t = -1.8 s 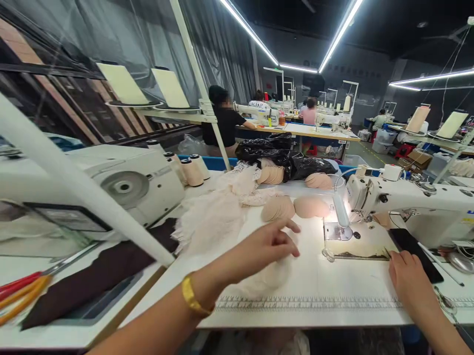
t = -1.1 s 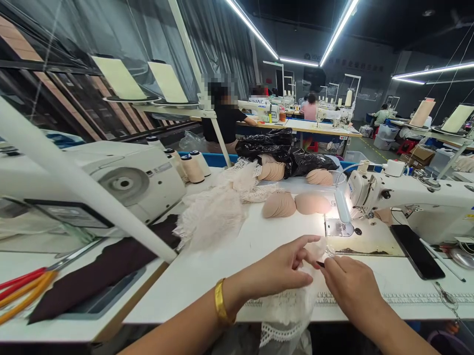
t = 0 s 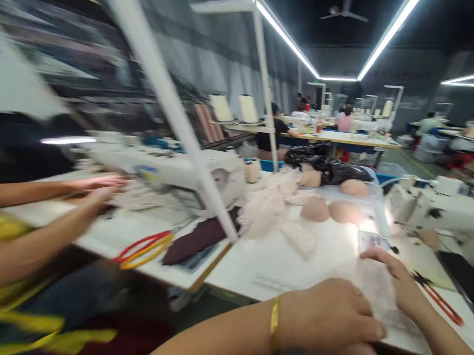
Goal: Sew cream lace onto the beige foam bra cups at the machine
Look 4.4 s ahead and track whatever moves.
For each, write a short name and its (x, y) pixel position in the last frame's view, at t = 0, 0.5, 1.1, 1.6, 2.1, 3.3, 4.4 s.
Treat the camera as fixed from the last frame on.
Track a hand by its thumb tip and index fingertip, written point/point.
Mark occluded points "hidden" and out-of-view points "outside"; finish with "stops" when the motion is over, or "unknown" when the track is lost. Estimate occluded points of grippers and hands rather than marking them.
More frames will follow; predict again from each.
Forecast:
cream lace piece: (367, 286) (362, 287) (362, 285) (360, 284) (351, 270) (365, 255) (365, 248)
beige foam bra cup: (347, 212) (347, 212) (347, 212) (347, 212) (351, 211) (369, 248) (373, 253)
left hand: (380, 353)/(372, 344) (364, 269)/(361, 267) (364, 260)/(360, 265) (371, 261)/(346, 271) (346, 216)/(351, 207) (349, 245)/(348, 249) (363, 256)/(360, 264)
right hand: (374, 270)/(363, 262) (371, 270)/(366, 255) (371, 271)/(366, 266) (378, 256)/(381, 271) (371, 249)/(374, 262) (384, 255)/(378, 258) (393, 264)/(378, 265)

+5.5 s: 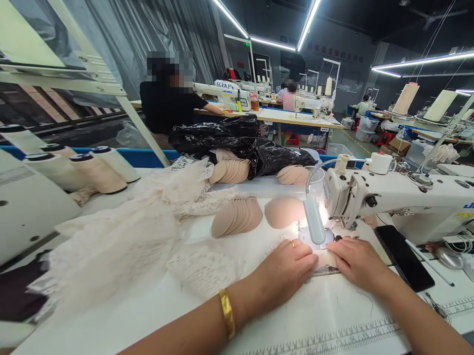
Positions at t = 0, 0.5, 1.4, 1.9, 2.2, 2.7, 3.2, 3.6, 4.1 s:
cream lace piece: (311, 256) (312, 257) (312, 256) (312, 257) (314, 255) (294, 279) (309, 323) (305, 309) (307, 304)
beige foam bra cup: (318, 259) (318, 261) (317, 258) (316, 260) (318, 258) (305, 301) outside (313, 340) (316, 333)
left hand: (310, 266)/(309, 273) (311, 266)/(314, 272) (319, 241)/(313, 253) (318, 237)/(313, 249) unknown
right hand: (341, 254)/(334, 261) (339, 267)/(325, 273) (335, 252)/(324, 255) (336, 254)/(323, 253) (335, 250)/(326, 255) (313, 276)/(318, 250) (333, 289)/(319, 266) (328, 305)/(334, 261) (326, 306)/(334, 259)

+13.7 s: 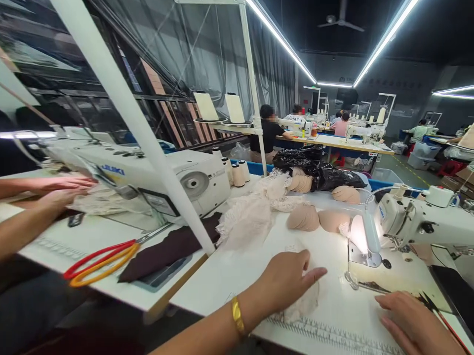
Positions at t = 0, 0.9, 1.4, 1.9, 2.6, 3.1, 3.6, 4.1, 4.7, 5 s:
cream lace piece: (300, 296) (345, 318) (331, 308) (335, 299) (330, 309) (330, 240) (352, 263) (336, 266) (352, 263) (353, 264)
beige foam bra cup: (298, 218) (298, 218) (298, 218) (302, 217) (325, 289) (330, 246) (357, 264) (349, 261) (359, 265) (359, 266)
left hand: (319, 274)/(302, 278) (353, 272)/(342, 274) (338, 259)/(324, 263) (293, 212)/(297, 212) (345, 296)/(344, 274) (336, 273)/(330, 275) (349, 272)/(346, 277) (343, 240)/(338, 249) (350, 269)/(344, 277) (354, 269)/(349, 276)

